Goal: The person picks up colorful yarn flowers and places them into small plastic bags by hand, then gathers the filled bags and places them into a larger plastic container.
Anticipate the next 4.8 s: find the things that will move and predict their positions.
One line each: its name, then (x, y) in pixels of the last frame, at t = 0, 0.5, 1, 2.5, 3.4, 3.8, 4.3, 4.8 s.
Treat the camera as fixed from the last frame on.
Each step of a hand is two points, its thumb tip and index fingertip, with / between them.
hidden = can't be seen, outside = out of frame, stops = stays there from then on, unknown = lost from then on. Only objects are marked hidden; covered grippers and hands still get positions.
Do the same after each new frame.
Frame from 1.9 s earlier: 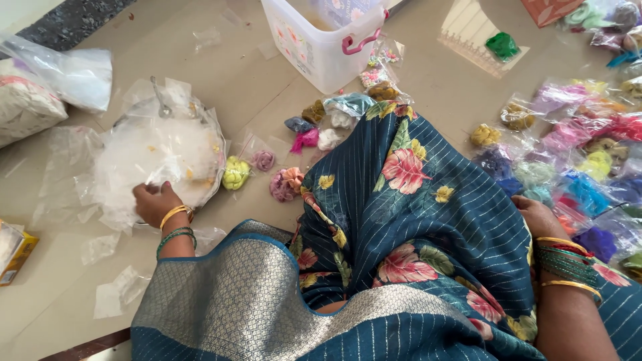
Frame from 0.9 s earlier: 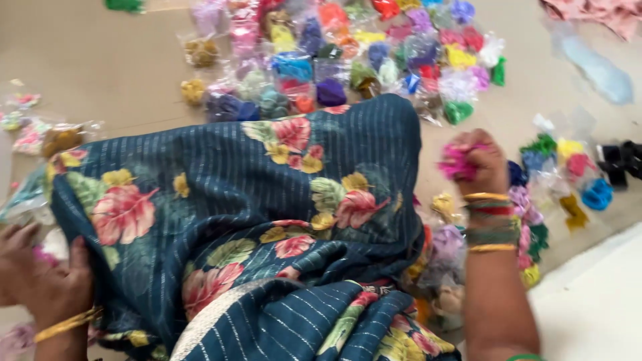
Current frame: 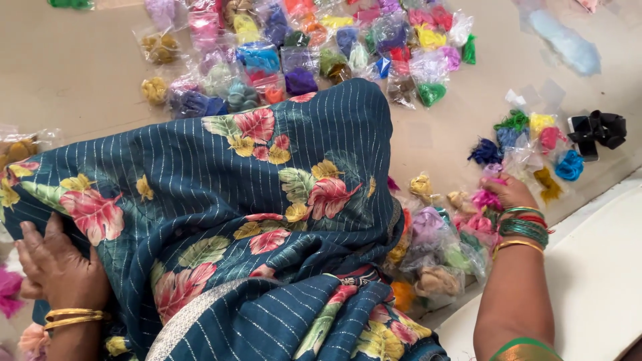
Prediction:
magenta yarn bundle: (488, 197) (475, 185) hidden (483, 179) (520, 180) (488, 182) (340, 211) (321, 237)
small empty clear plastic bag: hidden hidden hidden hidden (534, 162) (532, 161) (301, 192) (302, 210)
left hand: (96, 237)/(56, 215) (94, 233)/(75, 222) (128, 221)/(98, 205) (100, 218)/(75, 212) (77, 217)/(61, 213) (85, 207)/(69, 208) (302, 224)/(288, 193) (295, 223)/(291, 230)
right hand: (481, 183)/(481, 183) (471, 167)/(469, 166) (470, 190)/(472, 179) (481, 176)/(487, 163) (526, 175)/(531, 172) (507, 178)/(513, 170) (330, 197)/(330, 184) (307, 248)/(304, 203)

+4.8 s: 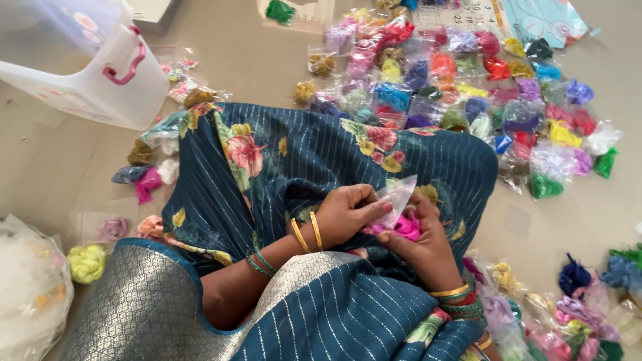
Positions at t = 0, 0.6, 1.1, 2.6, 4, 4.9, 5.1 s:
magenta yarn bundle: (403, 228) (448, 230) (411, 229) (473, 232) (368, 211) (366, 219) (367, 219)
small empty clear plastic bag: (397, 199) (387, 208) (397, 201) (378, 230) hidden hidden hidden
left hand: (388, 206)/(380, 212) (383, 195)/(385, 205) (388, 213)/(391, 207) (397, 239)/(392, 234) (389, 199)/(390, 200) (390, 224)/(386, 226) (392, 223)/(388, 226)
right hand: (389, 231)/(400, 195) (445, 223)/(445, 207) (396, 230)/(398, 215) (442, 239)/(440, 196) (460, 210)/(449, 186) (537, 298)/(544, 287) (500, 255)/(510, 238)

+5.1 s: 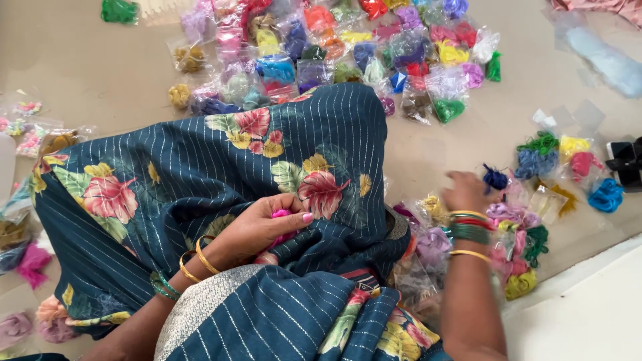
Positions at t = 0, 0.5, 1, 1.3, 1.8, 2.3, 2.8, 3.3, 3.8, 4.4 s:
magenta yarn bundle: (282, 223) (282, 222) (282, 222) (282, 224) (246, 206) (225, 147) (143, 74) (192, 98) (181, 100) (181, 100)
left hand: (308, 218)/(308, 220) (306, 211)/(307, 216) (306, 210)/(308, 215) (304, 210)/(306, 218) (215, 162)/(253, 175) (238, 121)/(243, 129) (156, 60)/(147, 67) (202, 101)/(184, 90) (221, 109)/(218, 101) (235, 136)/(222, 130)
right hand: (442, 196)/(447, 176) (400, 187)/(401, 182) (472, 214)/(505, 204) (473, 209)/(500, 209) (305, 187)/(304, 146) (294, 158)/(287, 107) (384, 142)/(391, 128) (386, 141)/(391, 128) (376, 135)/(381, 124) (357, 126)/(361, 113)

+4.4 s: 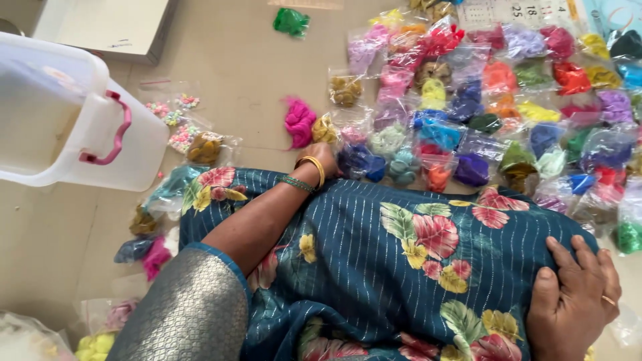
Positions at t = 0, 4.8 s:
right hand: (543, 270)/(551, 250) outside

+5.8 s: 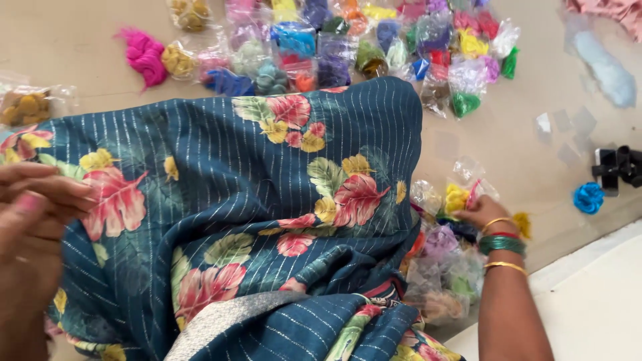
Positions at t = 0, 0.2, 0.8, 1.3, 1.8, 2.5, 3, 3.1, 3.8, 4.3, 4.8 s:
yellow yarn bundle: (456, 199) (458, 195) (471, 190) (396, 211) (305, 198) (318, 206) (331, 206) (357, 189) (364, 232) (334, 206) (320, 200)
clear plastic zip bag: (457, 197) (459, 193) (473, 191) (396, 216) (298, 207) (312, 212) (308, 203) (269, 198) (110, 219) stops
dark green yarn bundle: (477, 196) (468, 202) (427, 224) stops
bag of coral-red yarn: (473, 198) (485, 199) (490, 239) stops
navy yarn bundle: (462, 230) (448, 222) (448, 222) hidden hidden hidden hidden hidden hidden hidden hidden
right hand: (457, 214)/(471, 216) (448, 215)/(461, 208) (499, 196)/(501, 200) (449, 177)/(442, 179) (351, 202)/(356, 181) (364, 206)/(354, 193) (342, 212)/(339, 186) (362, 198)/(355, 178) (356, 219)/(373, 207) (357, 210)/(344, 194) (376, 212)/(347, 186)

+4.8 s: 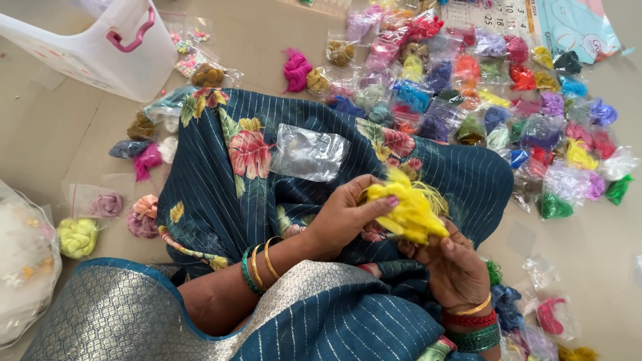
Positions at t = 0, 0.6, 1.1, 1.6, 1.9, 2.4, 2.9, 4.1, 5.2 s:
yellow yarn bundle: (409, 209) (425, 214) (393, 213) (406, 212) (408, 219) (405, 218) (404, 207) (409, 207) (396, 208)
left hand: (388, 197)/(390, 196) (337, 155)/(366, 160) (348, 158)/(377, 167) (319, 146)/(356, 164) (381, 195)/(391, 174) (402, 230)/(410, 215) (403, 229)/(406, 208) (361, 176)/(360, 161) (388, 210)/(388, 198)
right hand: (451, 239)/(429, 212) (561, 240)/(563, 241) (412, 224)/(423, 192) (480, 235)/(470, 223) (466, 235)/(459, 216) (432, 213)/(435, 204) (423, 219)/(429, 199) (417, 224)/(411, 218) (413, 216)/(408, 200)

